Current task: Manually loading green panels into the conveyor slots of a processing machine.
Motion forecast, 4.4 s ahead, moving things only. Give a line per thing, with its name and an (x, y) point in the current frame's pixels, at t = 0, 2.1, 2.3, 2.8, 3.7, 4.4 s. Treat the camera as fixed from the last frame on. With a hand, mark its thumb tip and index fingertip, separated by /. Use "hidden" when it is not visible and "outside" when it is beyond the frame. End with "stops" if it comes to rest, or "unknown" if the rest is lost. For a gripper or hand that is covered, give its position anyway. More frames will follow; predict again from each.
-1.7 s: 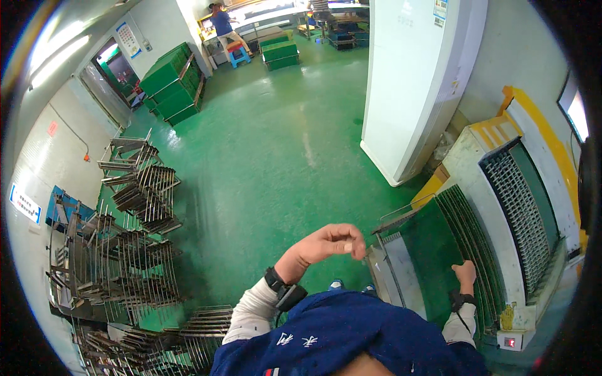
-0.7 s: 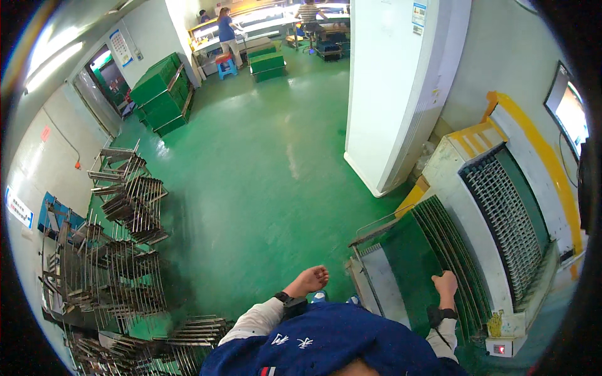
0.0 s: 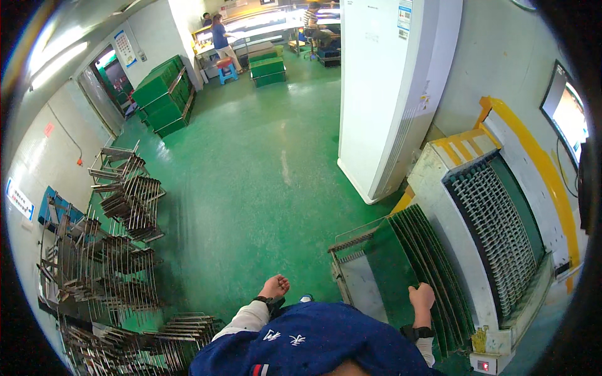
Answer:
large green panel: hidden (391, 274) (390, 274) (392, 273) (393, 276) (406, 274)
left hand: (280, 276)/(280, 280) (268, 267)/(269, 270) (270, 269)/(270, 272) (273, 268)/(274, 271) stops

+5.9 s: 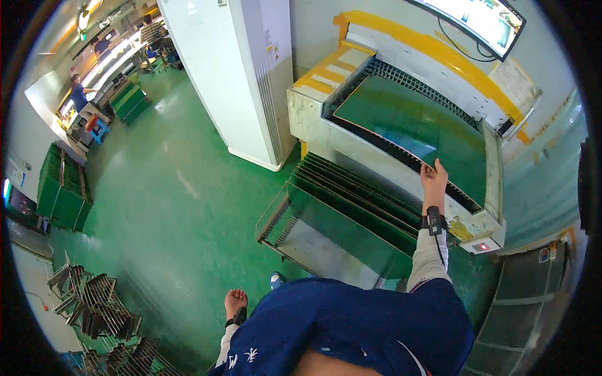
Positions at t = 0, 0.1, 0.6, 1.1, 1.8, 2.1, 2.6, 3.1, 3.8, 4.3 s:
large green panel: (419, 127) (420, 123) (422, 114) (432, 110) (428, 104) (425, 101) (396, 104) stops
large green panel: (348, 230) (348, 230) (348, 230) (348, 230) (348, 230) (348, 230) (348, 230) (336, 227) stops
right hand: (439, 159)/(436, 160) (437, 155)/(436, 155) (427, 144)/(421, 149) (412, 141)/(418, 132) (417, 134)/(423, 125) (418, 134)/(423, 126) (382, 177)/(380, 171) (357, 227)/(361, 221) (354, 223)/(361, 214) (356, 222)/(363, 214)

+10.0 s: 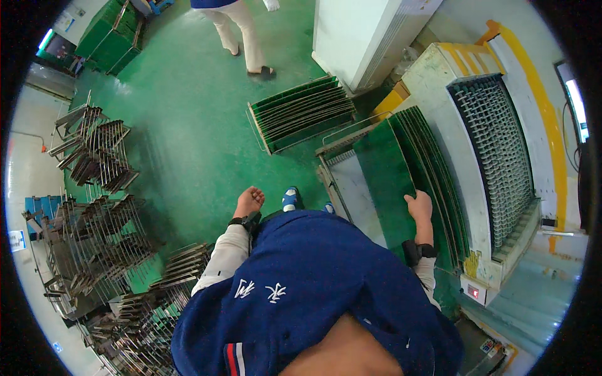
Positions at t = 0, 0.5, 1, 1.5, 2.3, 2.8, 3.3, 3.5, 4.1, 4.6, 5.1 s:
large green panel: (388, 185) (431, 192) (495, 158) (507, 168) (522, 148) stops
right hand: (407, 197)/(414, 195) (468, 221)/(469, 216) (495, 230)/(499, 227) (499, 207)/(498, 206) (505, 185)/(498, 181) (504, 179)/(501, 178) (443, 186)/(442, 183) (433, 194)/(434, 189) (431, 197)/(433, 191) (422, 196)/(426, 191) (401, 156)/(405, 145)

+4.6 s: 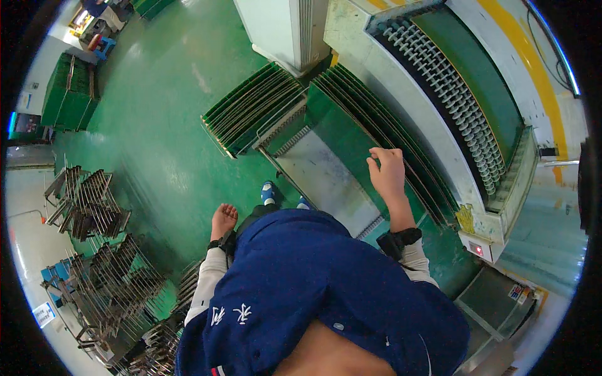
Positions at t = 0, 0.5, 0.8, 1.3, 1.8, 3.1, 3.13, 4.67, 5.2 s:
left hand: (222, 204)/(225, 206) (221, 202)/(223, 205) (219, 193)/(219, 198) (223, 183)/(225, 186) (225, 177)/(226, 180) (223, 188)/(223, 191) (224, 188)/(223, 192) (227, 184)/(229, 185) (226, 184)/(228, 186)
right hand: (372, 161)/(374, 153) (330, 125)/(331, 111) (324, 115)/(325, 102) (328, 110)/(332, 98) (348, 138)/(357, 125) (376, 167)/(386, 162) (376, 167)/(386, 162) (380, 164)/(390, 159) (381, 164)/(391, 159)

